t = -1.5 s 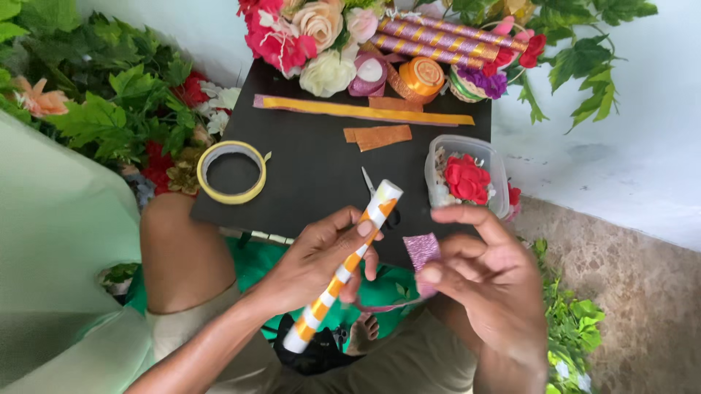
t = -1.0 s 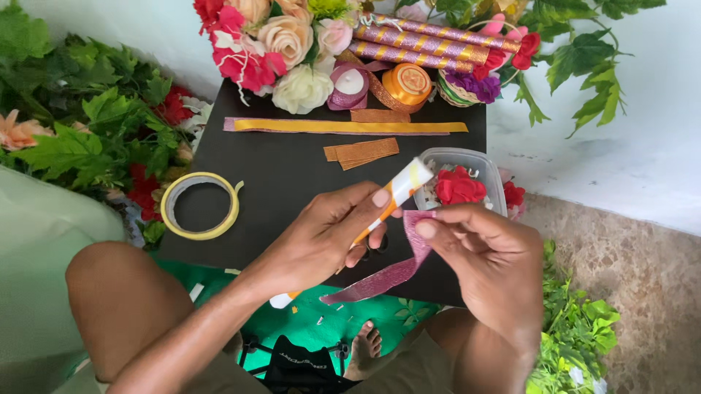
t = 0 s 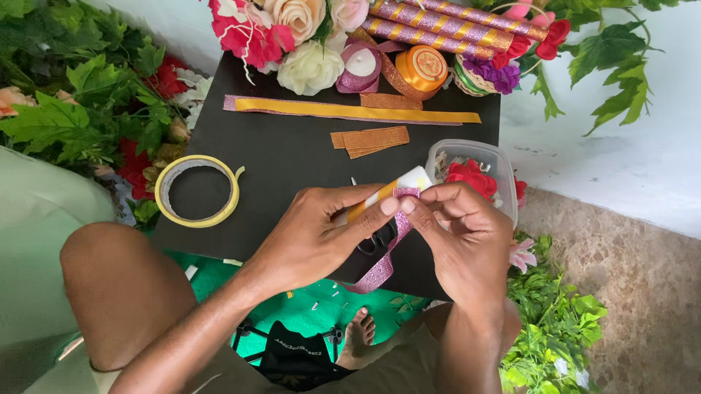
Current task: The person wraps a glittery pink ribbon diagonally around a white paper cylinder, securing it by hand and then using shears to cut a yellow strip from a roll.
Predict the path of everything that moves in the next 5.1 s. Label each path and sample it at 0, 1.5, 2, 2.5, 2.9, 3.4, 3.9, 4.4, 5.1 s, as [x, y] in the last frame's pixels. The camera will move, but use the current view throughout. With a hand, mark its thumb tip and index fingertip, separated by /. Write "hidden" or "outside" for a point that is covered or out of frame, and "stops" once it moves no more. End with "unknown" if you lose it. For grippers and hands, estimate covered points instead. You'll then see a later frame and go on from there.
white paper cylinder with orange spiral stripes: [343, 217] [328, 208] [328, 206] [326, 210] [320, 212] [317, 214] [318, 216] [313, 221] [304, 216]
glittery pink ribbon strip: [389, 252] [370, 240] [375, 233] [371, 237] [371, 232] [363, 234] [364, 235] [360, 235] [353, 232]
left hand: [392, 205]/[415, 197] [377, 186]/[389, 166] [375, 187]/[389, 165] [381, 188]/[396, 177] [375, 185]/[388, 180] [378, 189]/[385, 188] [383, 194]/[383, 199] [381, 193]/[354, 225] [369, 189]/[338, 222]
right hand: [406, 204]/[418, 204] [387, 192]/[392, 186] [391, 196]/[394, 190] [393, 189]/[395, 191] [389, 192]/[394, 197] [392, 190]/[419, 151] [395, 192]/[405, 164] [387, 196]/[399, 168] [396, 198]/[418, 168]

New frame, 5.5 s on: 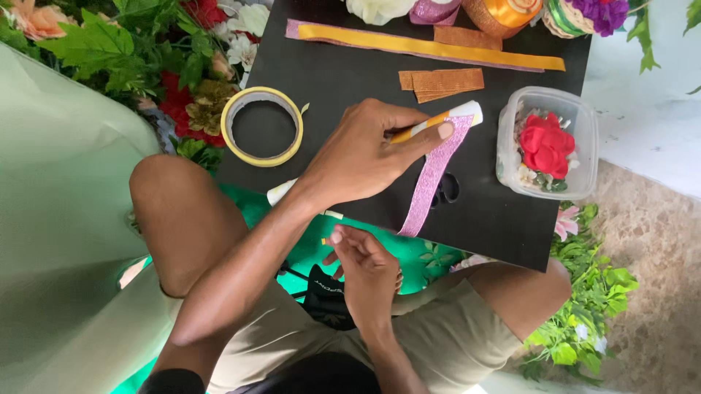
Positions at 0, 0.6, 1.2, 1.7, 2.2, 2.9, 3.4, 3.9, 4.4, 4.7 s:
white paper cylinder with orange spiral stripes: [375, 154] [371, 162] [368, 164] [379, 176] [373, 174] stops
glittery pink ribbon strip: [429, 177] [423, 186] [426, 184] [432, 199] [423, 195] [424, 192] [423, 192] [423, 194] [431, 199] [429, 191]
small piece of yellow tape: [333, 214] [334, 213] [375, 234] [476, 165] [462, 164] [465, 157] [461, 147] [465, 151] [469, 154] hidden
left hand: [450, 125]/[393, 151] [447, 136]/[394, 163] [445, 143]/[389, 160] [466, 167]/[419, 191] [468, 160]/[410, 186] [464, 155]/[411, 180] [464, 152]/[422, 185] [466, 146]/[427, 181] [460, 163]/[429, 173] [458, 147]/[419, 173]
right hand: [336, 234]/[335, 230] [341, 221]/[339, 224] [384, 240]/[389, 241] [485, 165]/[490, 162] [465, 165]/[473, 160] [461, 155]/[474, 152] [460, 163]/[453, 140] [460, 149]/[455, 138] [466, 141]/[455, 123] [464, 144]/[457, 122]

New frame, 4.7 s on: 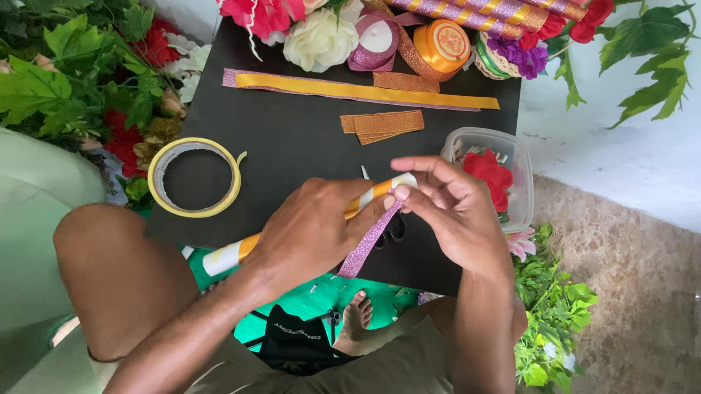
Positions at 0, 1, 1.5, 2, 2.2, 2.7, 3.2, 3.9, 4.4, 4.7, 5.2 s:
white paper cylinder with orange spiral stripes: [311, 222] [335, 221] [339, 224] [340, 227] [339, 226] [340, 227] [340, 225] [341, 223] [354, 221] [349, 220] [347, 219]
glittery pink ribbon strip: [367, 239] [388, 223] [396, 225] [398, 226] [385, 226] [379, 224] [381, 224] [391, 221] [407, 225] [404, 222] [401, 222]
left hand: [390, 197]/[355, 222] [387, 164]/[381, 199] [385, 155]/[376, 208] [385, 159]/[374, 210] [386, 160]/[375, 210] [390, 162]/[380, 215] [386, 158]/[376, 209] [383, 157]/[377, 205] [390, 161]/[381, 222] [389, 161]/[374, 215] [384, 152]/[373, 209]
right hand: [399, 191]/[393, 168] [390, 187]/[396, 199] [385, 184]/[393, 199] [382, 186]/[390, 200] [388, 186]/[394, 189] [403, 175]/[398, 170] [385, 186]/[395, 200] [381, 181]/[388, 192] [395, 185]/[392, 192] [390, 183]/[389, 191] [388, 182]/[388, 195]

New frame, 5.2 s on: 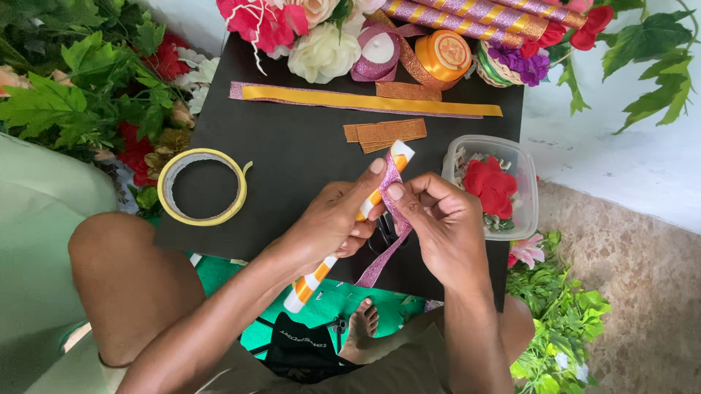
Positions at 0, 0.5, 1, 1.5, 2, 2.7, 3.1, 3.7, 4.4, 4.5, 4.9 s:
left hand: [384, 161]/[374, 216] [384, 162]/[375, 220] [383, 161]/[376, 220] [386, 165]/[372, 223] [381, 156]/[367, 218] [383, 160]/[369, 223] [393, 169]/[380, 231] [386, 162]/[370, 220] stops

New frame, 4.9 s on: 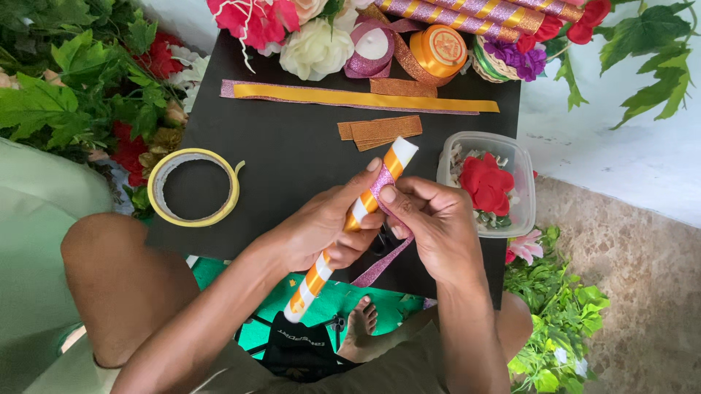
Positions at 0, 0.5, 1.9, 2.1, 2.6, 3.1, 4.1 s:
white paper cylinder with orange spiral stripes: [350, 230] [348, 222] [348, 227] [351, 224] [350, 217] [346, 215] [356, 218]

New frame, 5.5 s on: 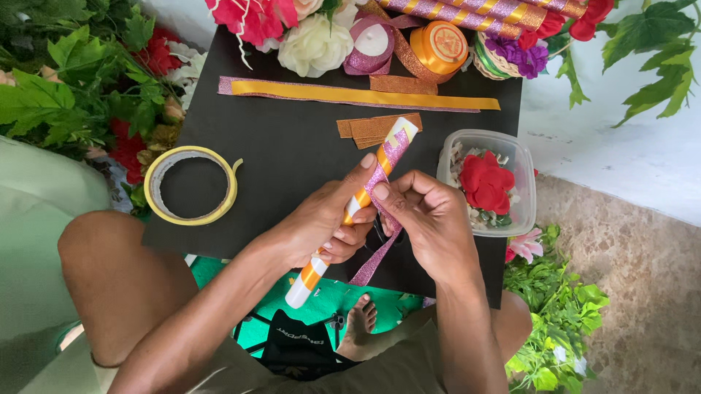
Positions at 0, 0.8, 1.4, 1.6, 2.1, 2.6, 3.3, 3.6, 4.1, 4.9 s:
left hand: [374, 154]/[361, 219] [384, 159]/[373, 229] [371, 150]/[360, 214] [371, 147]/[359, 215] [372, 148]/[357, 218] [377, 152]/[374, 225] [381, 165]/[365, 224] [374, 156]/[359, 216] [372, 151]/[360, 215] [378, 159]/[370, 227]
right hand: [379, 189]/[381, 204] [382, 189]/[376, 194] [375, 190]/[373, 200] [375, 187]/[373, 201] [374, 191]/[377, 199] [374, 190]/[368, 192] stops

